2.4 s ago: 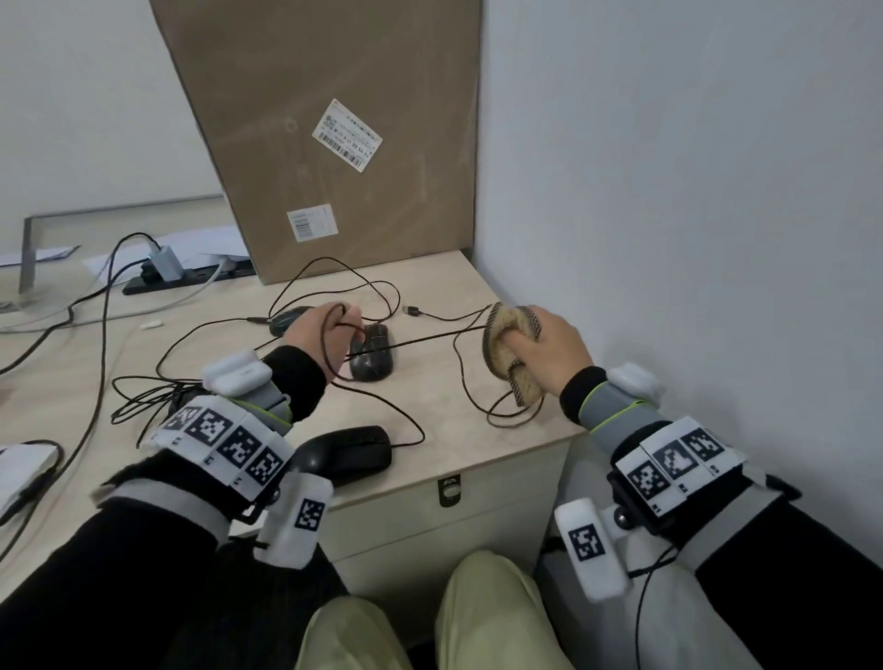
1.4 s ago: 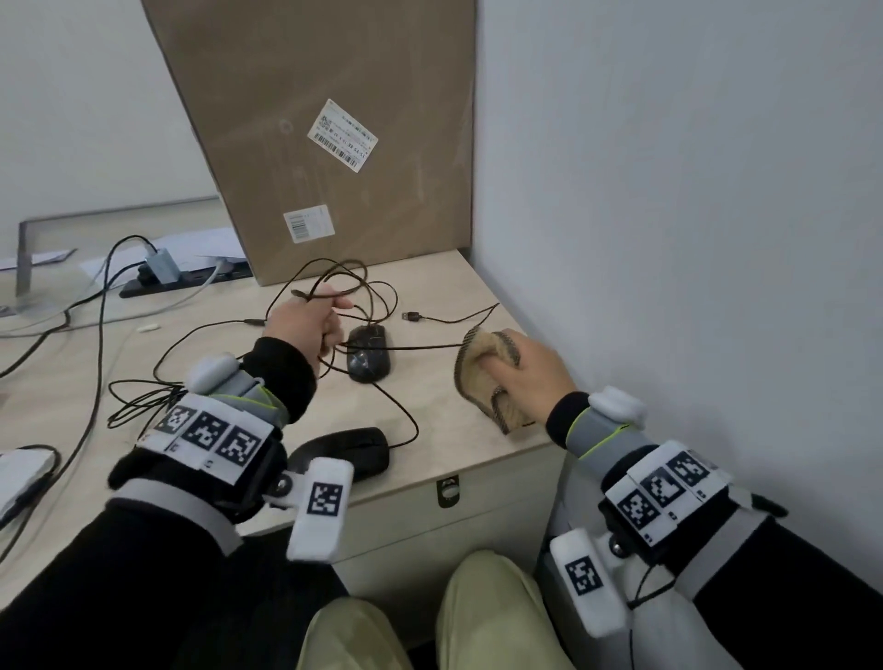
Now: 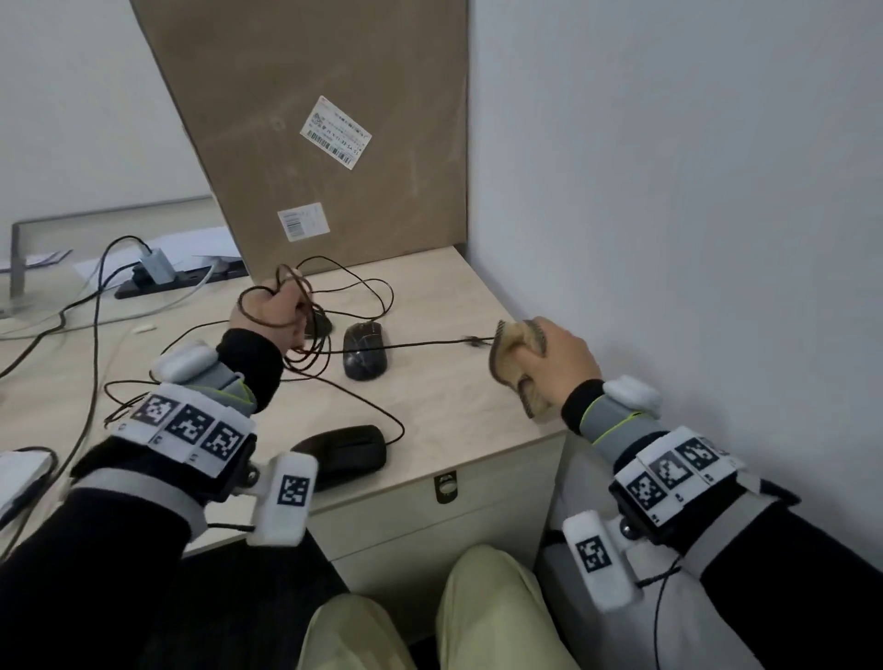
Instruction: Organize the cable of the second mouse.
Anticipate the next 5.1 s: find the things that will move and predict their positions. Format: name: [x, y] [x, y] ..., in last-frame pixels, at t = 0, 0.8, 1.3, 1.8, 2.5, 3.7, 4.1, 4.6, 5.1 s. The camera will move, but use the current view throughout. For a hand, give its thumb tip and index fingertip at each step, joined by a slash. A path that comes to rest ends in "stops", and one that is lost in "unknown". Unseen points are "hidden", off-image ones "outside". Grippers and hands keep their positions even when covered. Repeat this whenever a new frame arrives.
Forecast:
tan woven cloth: [517, 363] [451, 370] [468, 363] [504, 345] [441, 382] [465, 379] [479, 360] [474, 356] [443, 339]
left hand: [294, 268]/[308, 302] [436, 341]/[423, 365] [368, 363]/[375, 366] [269, 337]/[278, 322] [391, 309]/[405, 321] [348, 290]/[357, 293] [376, 301]/[392, 310] [431, 350]/[437, 360] [402, 340]/[414, 345]
right hand: [516, 351]/[517, 345] [446, 355]/[453, 352] [461, 351]/[473, 351] [508, 328]/[503, 325] [425, 368]/[437, 370] [457, 340]/[435, 351] [460, 362]/[456, 350] [446, 344]/[449, 341] [467, 363]/[430, 316]

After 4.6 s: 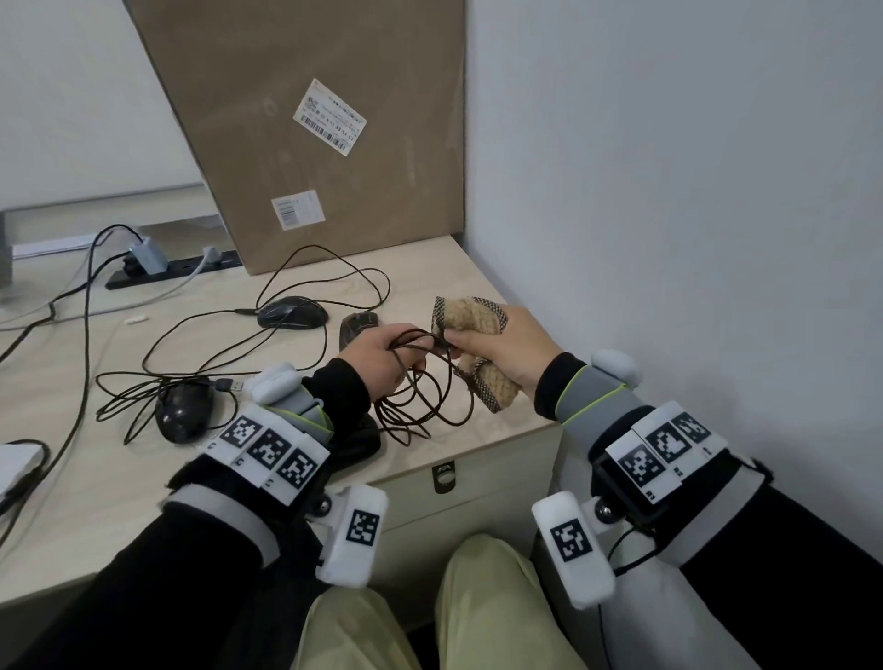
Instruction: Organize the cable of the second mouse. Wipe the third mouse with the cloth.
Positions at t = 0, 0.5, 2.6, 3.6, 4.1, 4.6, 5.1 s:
tan woven cloth: [473, 345] [441, 328] [491, 316] [432, 291] [441, 292] [443, 273] [436, 262]
black wired mouse: [352, 442] [352, 442] [485, 302] hidden hidden hidden hidden
glossy black wired mouse: [357, 329] [357, 329] hidden [352, 324] [345, 297] [327, 259] [392, 297]
left hand: [429, 339]/[435, 350] [400, 329]/[412, 334] [476, 305]/[482, 307] [374, 333]/[345, 340] [380, 307]/[333, 328] [375, 263]/[368, 278] [404, 273]/[432, 274]
right hand: [445, 333]/[448, 331] [466, 353]/[428, 305] [483, 302]/[477, 308] [419, 273]/[418, 277] [427, 268]/[425, 275] [430, 245]/[428, 236] [420, 263]/[425, 252]

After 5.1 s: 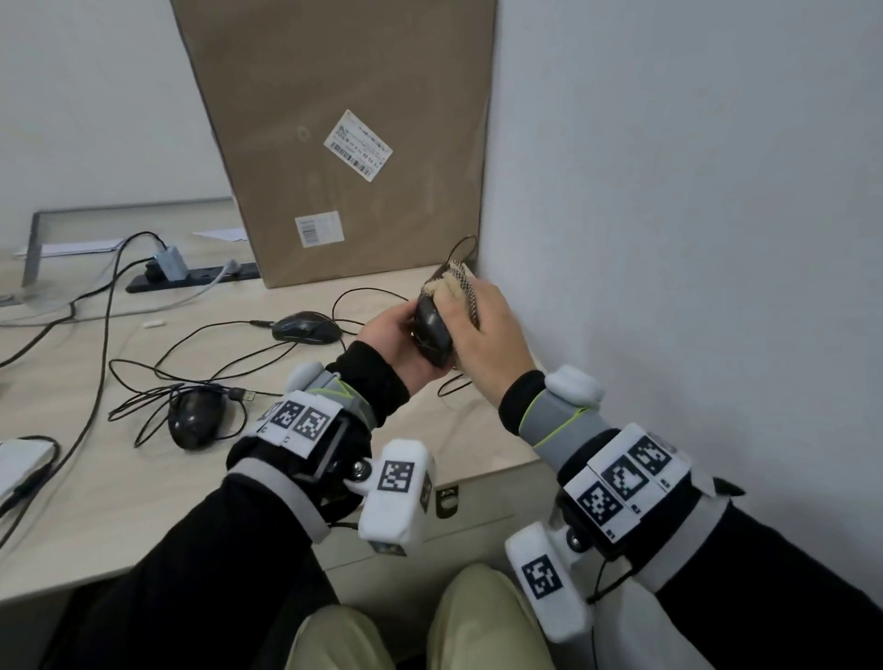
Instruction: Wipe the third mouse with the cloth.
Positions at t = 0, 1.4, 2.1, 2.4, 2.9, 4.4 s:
tan woven cloth: [457, 290] [485, 323] [436, 336] [433, 336] [442, 330] [511, 306]
glossy black wired mouse: [432, 326] [457, 359] [423, 316] [445, 307] [446, 321] [446, 324]
left hand: [424, 298]/[451, 301] [442, 339]/[462, 341] [406, 309]/[450, 317] [438, 314]/[476, 308] [431, 303]/[483, 309] [409, 304]/[468, 324]
right hand: [442, 290]/[445, 280] [476, 305]/[471, 305] [433, 365]/[435, 334] [434, 369]/[424, 345] [450, 321]/[439, 311] [521, 282]/[521, 303]

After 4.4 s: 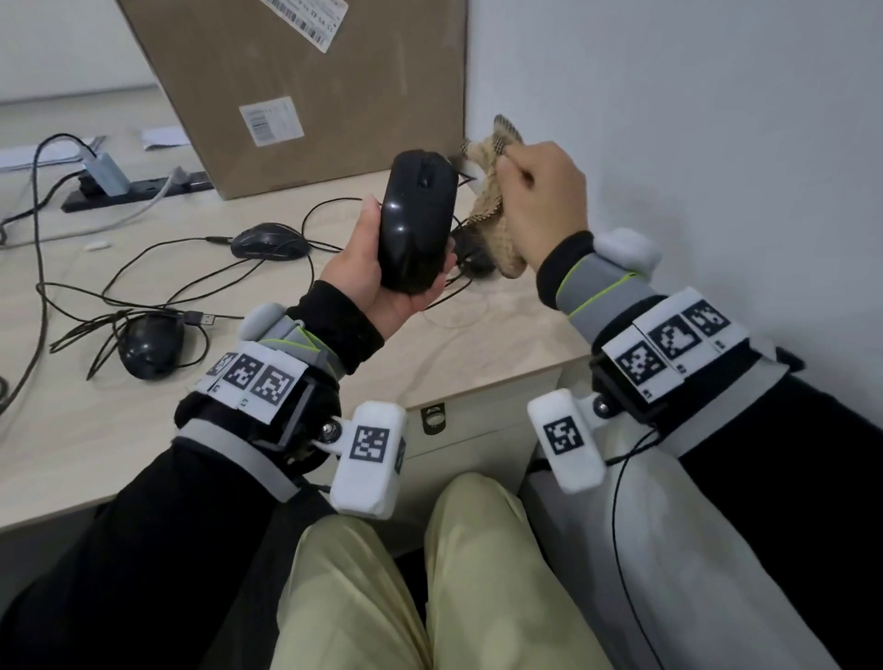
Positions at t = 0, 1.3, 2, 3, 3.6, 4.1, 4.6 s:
tan woven cloth: [495, 196] [461, 220] [440, 222] [484, 236] [445, 274] [440, 275] [451, 279]
glossy black wired mouse: [417, 221] [422, 257] [419, 262] [438, 272] [402, 254] [422, 257] [419, 265]
left hand: [370, 198]/[443, 220] [383, 229]/[447, 257] [385, 226]/[445, 252] [405, 242]/[459, 275] [381, 245]/[416, 245] [417, 256]/[437, 263] [413, 251]/[442, 257]
right hand: [508, 163]/[508, 192] [468, 231]/[447, 222] [463, 253]/[434, 231] [493, 226]/[469, 207] [469, 287]/[439, 282] [459, 305]/[427, 278] [464, 289]/[434, 256]

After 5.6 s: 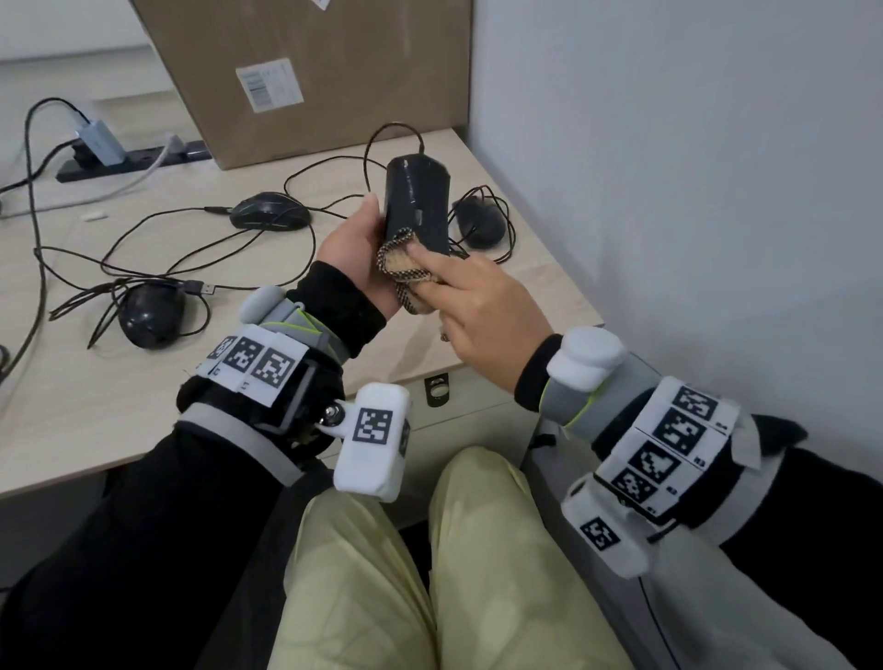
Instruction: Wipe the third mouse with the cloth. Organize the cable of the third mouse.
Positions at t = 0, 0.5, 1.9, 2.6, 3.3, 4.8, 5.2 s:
tan woven cloth: [403, 267] [456, 212] [395, 259] [399, 241] [368, 260] [559, 188] [511, 210]
glossy black wired mouse: [417, 218] [424, 278] [338, 205] hidden [271, 224] [196, 259] [289, 314]
left hand: [379, 200]/[435, 209] [421, 233]/[453, 246] [347, 182]/[422, 218] [376, 221]/[380, 229] [354, 164]/[406, 187] [249, 197]/[255, 243] [305, 256]/[297, 297]
right hand: [446, 306]/[416, 299] [477, 244]/[443, 214] [434, 274]/[387, 269] [421, 254]/[365, 196] [419, 288]/[368, 274] [531, 136]/[551, 157] [490, 146]/[519, 183]

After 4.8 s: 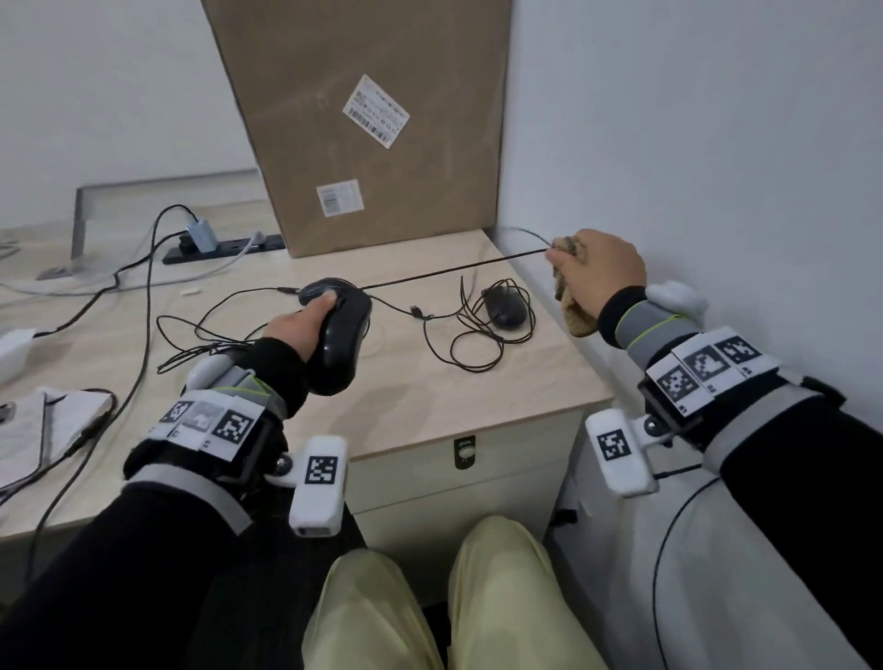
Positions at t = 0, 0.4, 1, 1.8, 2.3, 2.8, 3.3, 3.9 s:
tan woven cloth: [570, 286] [532, 302] [471, 337] [549, 275] [469, 336] [544, 265] [465, 269] [475, 315]
glossy black wired mouse: [335, 334] [372, 372] [390, 365] stops
left hand: [332, 286]/[328, 319] [364, 330]/[351, 363] [405, 278]/[429, 302] [355, 271]/[366, 277] [390, 251]/[408, 252] [338, 272]/[358, 269] [407, 247]/[421, 265] [345, 241]/[351, 235]
right hand: [547, 248]/[563, 263] [515, 255]/[538, 283] [438, 289]/[458, 317] [536, 230]/[541, 258] [420, 298]/[443, 310] [524, 225]/[538, 245] [432, 228]/[447, 239] [430, 286]/[438, 285]

